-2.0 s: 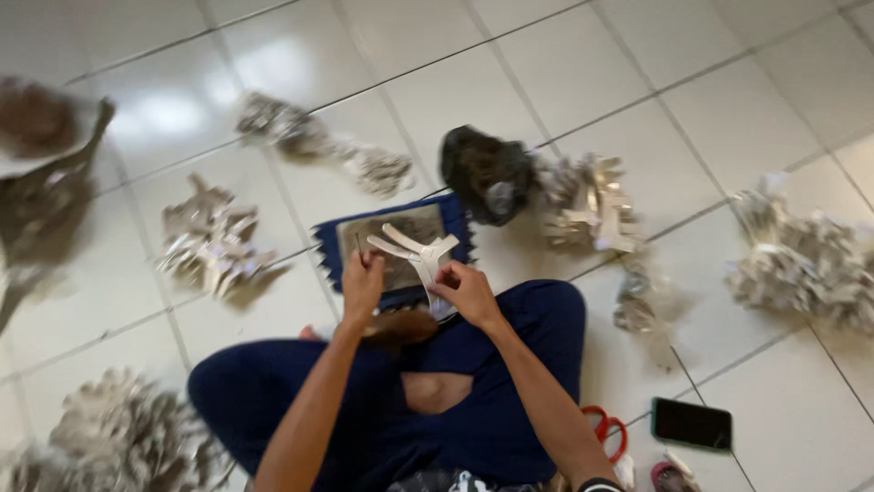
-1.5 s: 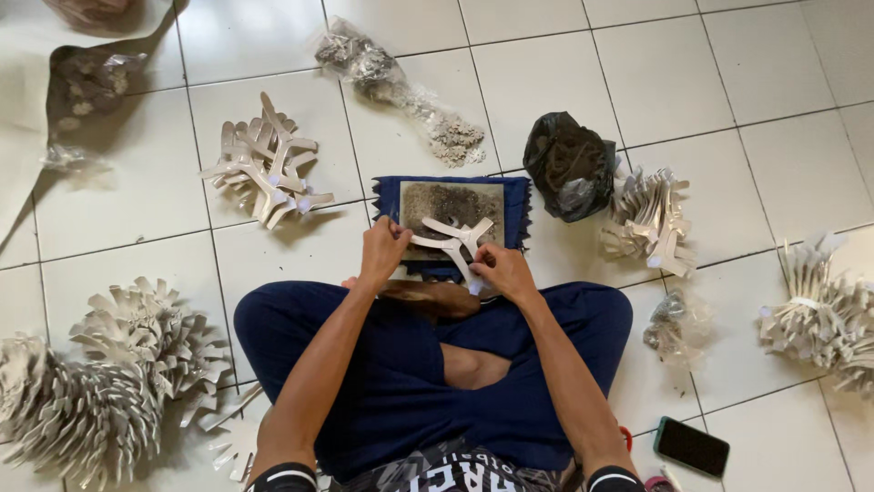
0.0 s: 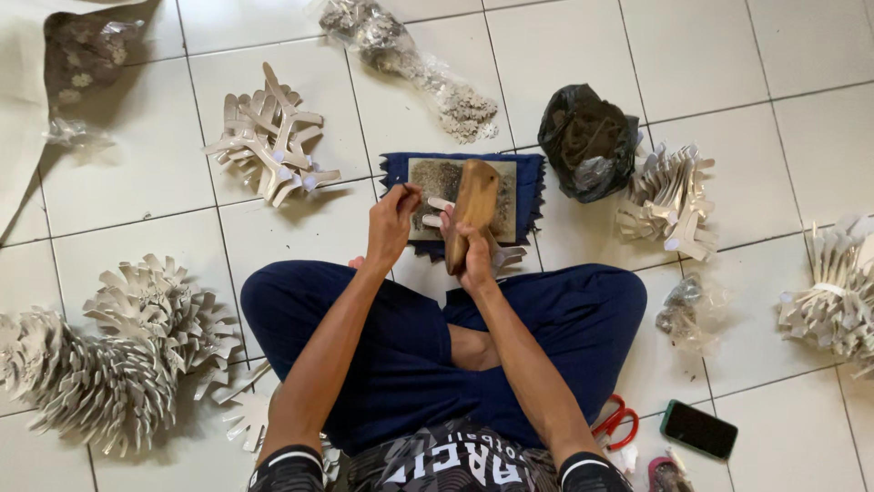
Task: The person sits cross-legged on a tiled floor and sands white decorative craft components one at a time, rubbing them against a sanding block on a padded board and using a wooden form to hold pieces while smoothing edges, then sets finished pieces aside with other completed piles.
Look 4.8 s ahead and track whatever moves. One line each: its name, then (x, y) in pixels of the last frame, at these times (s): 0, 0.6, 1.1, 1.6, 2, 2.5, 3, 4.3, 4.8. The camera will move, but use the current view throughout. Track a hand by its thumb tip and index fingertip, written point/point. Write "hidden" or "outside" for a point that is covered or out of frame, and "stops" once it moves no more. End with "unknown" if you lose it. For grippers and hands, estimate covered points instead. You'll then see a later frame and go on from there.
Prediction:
white branched strap piece: (441, 209) (440, 215) (437, 216) (445, 218) (451, 219) (456, 219) (470, 222) (441, 209) (441, 211)
wooden mallet block: (471, 212) (469, 217) (467, 219) (486, 223) (491, 224) (496, 224) (511, 198) (469, 223) (471, 223)
left hand: (414, 198)/(414, 193) (420, 197)/(423, 195) (418, 201)/(423, 197) (422, 203)/(428, 200) (427, 202)/(429, 201) (426, 200)/(429, 199) (426, 208)/(439, 202) (419, 212)/(421, 209) (418, 214)/(422, 211)
right hand: (462, 224)/(453, 205) (473, 229)/(450, 213) (462, 233)/(446, 214) (478, 241)/(466, 218) (480, 241)/(475, 223) (486, 239)/(477, 225) (484, 233)/(514, 205) (455, 240)/(447, 222) (457, 241)/(449, 223)

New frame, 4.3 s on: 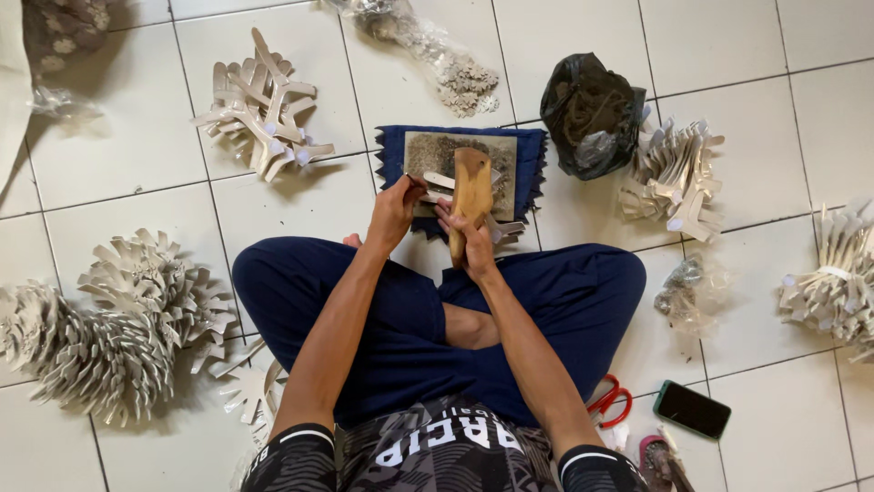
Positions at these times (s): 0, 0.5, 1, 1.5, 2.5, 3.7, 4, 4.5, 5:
white branched strap piece: (441, 186) (442, 187) (444, 186) (441, 186) (446, 190) (477, 196) (479, 193) (491, 186) (313, 135)
wooden mallet block: (470, 200) (472, 200) (473, 199) (473, 200) (488, 192) (431, 251) stops
thin metal punch: (412, 179) (412, 181) (412, 180) (402, 179) hidden (369, 159) (386, 166) (369, 164) (251, 146)
left hand: (418, 188)/(421, 185) (417, 190)/(421, 187) (420, 190)/(421, 187) (411, 188)/(415, 184) (421, 199)/(426, 191) (376, 165)/(388, 169) (407, 177)/(400, 186) (387, 176)/(382, 188) (284, 147)/(274, 153)
right hand: (455, 218)/(447, 199) (457, 218)/(449, 200) (458, 216)/(450, 198) (457, 215)/(448, 198) (461, 220)/(470, 197) (445, 284)/(450, 237) (453, 237)/(471, 220) (477, 217)/(495, 217) (328, 128)/(350, 110)

